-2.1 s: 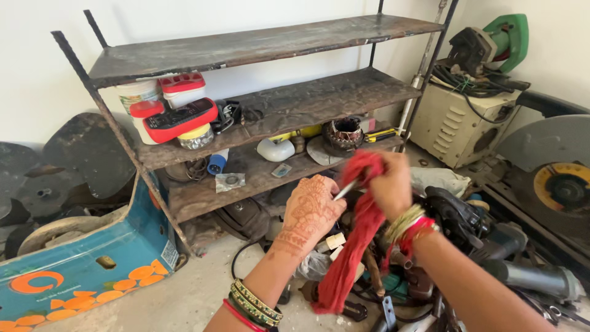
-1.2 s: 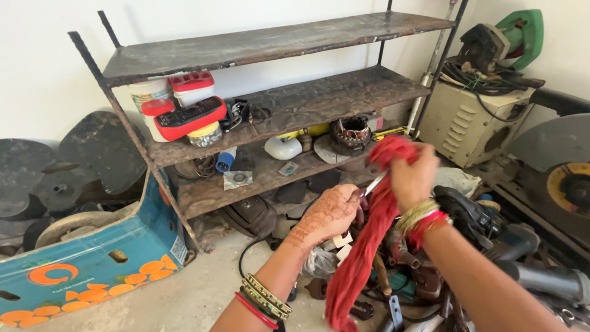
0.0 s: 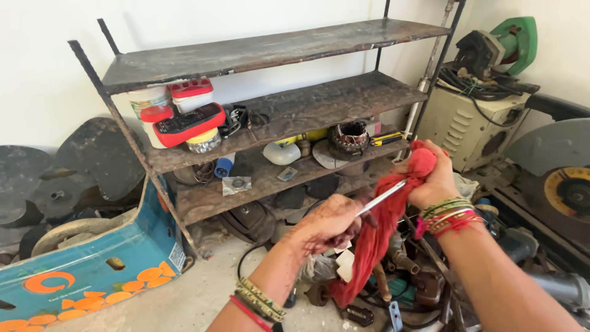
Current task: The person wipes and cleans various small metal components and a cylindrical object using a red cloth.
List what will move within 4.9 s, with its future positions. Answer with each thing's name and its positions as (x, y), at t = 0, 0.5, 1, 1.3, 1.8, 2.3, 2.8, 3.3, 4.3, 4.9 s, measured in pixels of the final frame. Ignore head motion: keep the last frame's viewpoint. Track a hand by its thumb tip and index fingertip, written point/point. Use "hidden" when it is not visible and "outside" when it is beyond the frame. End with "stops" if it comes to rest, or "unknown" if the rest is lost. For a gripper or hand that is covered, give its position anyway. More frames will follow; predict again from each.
red cloth: (383, 217) (361, 226) (354, 237) (313, 205) (311, 165) (304, 163) (304, 168) (290, 174) (363, 216) (385, 251)
long thin metal bolt: (380, 198) (369, 157) (297, 165) (283, 137) (266, 102) (263, 105) (273, 103) (248, 108) (256, 116) (256, 116)
left hand: (364, 202)/(367, 226) (333, 197)/(330, 190) (290, 151)/(303, 154) (287, 136)/(297, 143) (258, 129)/(270, 129) (253, 132)/(267, 131) (250, 133)/(266, 132) (241, 139)/(252, 139) (348, 164)/(354, 171) (364, 206)/(362, 207)
right hand: (425, 139)/(416, 148) (352, 178)/(353, 201) (318, 202)/(332, 221) (295, 152)/(290, 158) (276, 117)/(288, 123) (270, 120)/(278, 112) (278, 118)/(288, 119) (253, 124)/(264, 123) (345, 169)/(347, 164) (392, 204)/(400, 199)

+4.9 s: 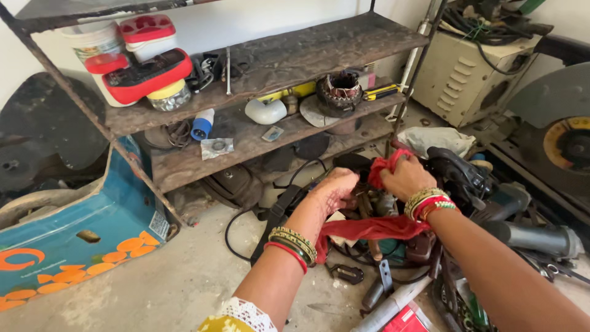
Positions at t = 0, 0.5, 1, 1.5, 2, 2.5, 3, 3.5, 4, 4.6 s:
red cloth: (378, 221) (362, 222) (372, 222) (348, 222) (338, 181) (347, 227) (352, 239) (346, 232) (370, 204) (373, 194)
cream cylindrical pipe fitting: hidden hidden hidden (328, 200) (331, 193) (335, 183) (327, 169) (318, 155) (309, 139) (311, 135)
left hand: (356, 175)/(354, 175) (344, 175)/(346, 173) (327, 176)/(328, 175) (318, 180)/(318, 176) (339, 189)/(334, 178) (332, 189)/(329, 180) (330, 192)/(329, 180) (324, 201)/(321, 192) (327, 158)/(315, 149) (328, 150)/(322, 144)
right hand: (387, 171)/(396, 165) (358, 185)/(369, 181) (331, 206)/(330, 197) (335, 198)/(340, 184) (360, 196)/(338, 161) (355, 185)/(347, 163) (354, 182)/(346, 158) (343, 180)/(342, 162) (364, 168)/(350, 156) (380, 134)/(360, 145)

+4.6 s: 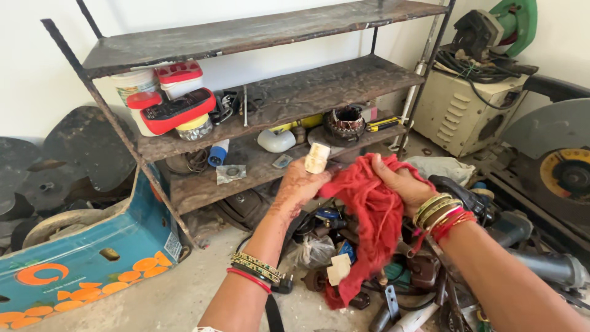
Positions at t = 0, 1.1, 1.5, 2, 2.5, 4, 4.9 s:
red cloth: (373, 212) (397, 223) (371, 219) (349, 223) (371, 200) (381, 137) (378, 165)
cream cylindrical pipe fitting: (317, 160) (313, 176) (355, 201) (319, 156) (294, 165) (332, 107) (333, 137)
left hand: (332, 173)/(327, 168) (330, 188)/(329, 179) (368, 224)/(369, 208) (335, 171)/(338, 157) (309, 179)/(301, 169) (358, 103)/(362, 96) (355, 137)/(354, 130)
right hand: (377, 159)/(361, 168) (414, 129)/(408, 137) (399, 139)/(387, 140) (342, 215)/(349, 218) (400, 134)/(396, 151) (424, 119)/(357, 142) (385, 154)/(391, 151)

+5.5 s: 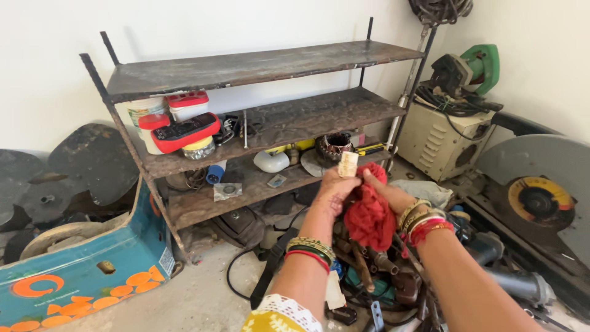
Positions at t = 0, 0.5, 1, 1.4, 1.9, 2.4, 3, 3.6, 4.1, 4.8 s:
red cloth: (371, 212) (340, 177) (338, 170) (335, 166) (336, 175) (342, 177) (356, 168) (345, 168) (350, 172) (344, 148)
cream cylindrical pipe fitting: (348, 165) hidden hidden hidden hidden hidden (344, 171) (340, 184) (346, 197) (340, 174)
left hand: (359, 176)/(358, 168) (342, 192)/(348, 178) (339, 189)/(339, 191) (336, 185)/(336, 180) (337, 206)/(333, 192) (343, 192)/(339, 189) (341, 186)/(334, 177) (333, 189)/(332, 184) (335, 214)/(331, 198) (341, 154)/(335, 157)
right hand: (370, 169)/(364, 190) (354, 175)/(351, 166) (348, 170)/(353, 165) (348, 169)/(355, 166) (348, 172)/(353, 171) (354, 168)/(355, 169) (371, 148)/(353, 147) (348, 165)/(352, 166) (353, 177)/(359, 175) (351, 150)/(340, 148)

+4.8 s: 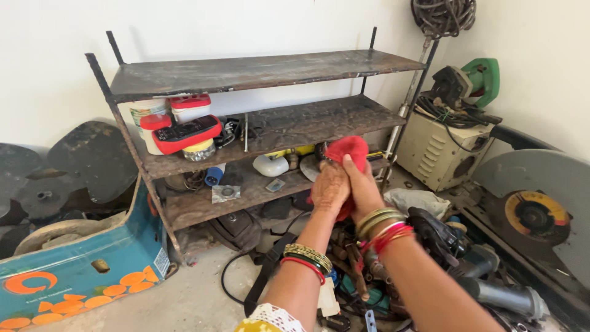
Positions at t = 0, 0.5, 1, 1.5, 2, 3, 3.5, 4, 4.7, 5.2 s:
red cloth: (348, 157) (374, 181) (356, 182) (343, 196) (334, 172) (325, 188) (335, 208) (339, 204) (316, 201) (320, 204)
cream cylindrical pipe fitting: (343, 182) (340, 164) (346, 165) (334, 181) (323, 174) (301, 160) (322, 178) (320, 175) (300, 165) (304, 169)
left hand: (344, 162)/(338, 165) (339, 146)/(354, 154) (347, 156)/(351, 150) (319, 152)/(324, 150) (322, 147)/(314, 148) (311, 151)/(315, 149) (326, 157)/(326, 150) (319, 155)/(321, 145) (308, 155)/(309, 148) (302, 150)/(308, 146)
right hand: (355, 159)/(343, 157) (404, 167)/(372, 159) (360, 149)/(356, 156) (347, 163)/(338, 169) (332, 165)/(344, 167) (335, 159)/(335, 158) (331, 167)/(320, 181) (330, 161)/(312, 179) (316, 162)/(318, 167) (319, 161)/(302, 177)

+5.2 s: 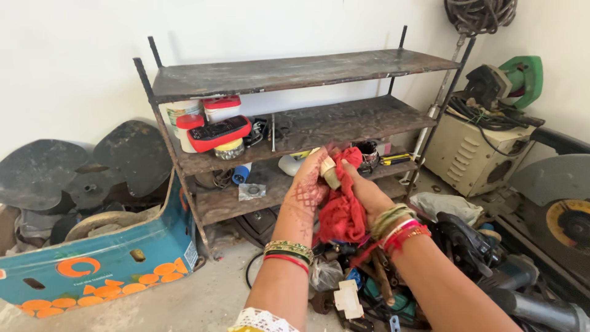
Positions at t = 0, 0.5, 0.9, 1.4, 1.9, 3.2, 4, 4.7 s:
red cloth: (343, 205) (342, 204) (356, 189) (341, 208) (320, 187) (299, 125) (331, 163) (395, 239)
cream cylindrical pipe fitting: (327, 170) (329, 170) (323, 176) (325, 179) hidden (286, 119) (294, 125) (294, 125)
left hand: (326, 151)/(332, 147) (327, 148)/(338, 146) (309, 159)/(320, 153) (315, 159)/(325, 159) (308, 161)/(315, 161) (268, 140)/(276, 137) (304, 164)/(308, 163) (378, 221)/(382, 227)
right hand: (344, 162)/(326, 177) (342, 160)/(334, 183) (382, 155)/(353, 163) (346, 168)/(330, 191) (315, 191)/(318, 171) (291, 119)/(308, 117) (347, 139)/(334, 147) (398, 210)/(403, 218)

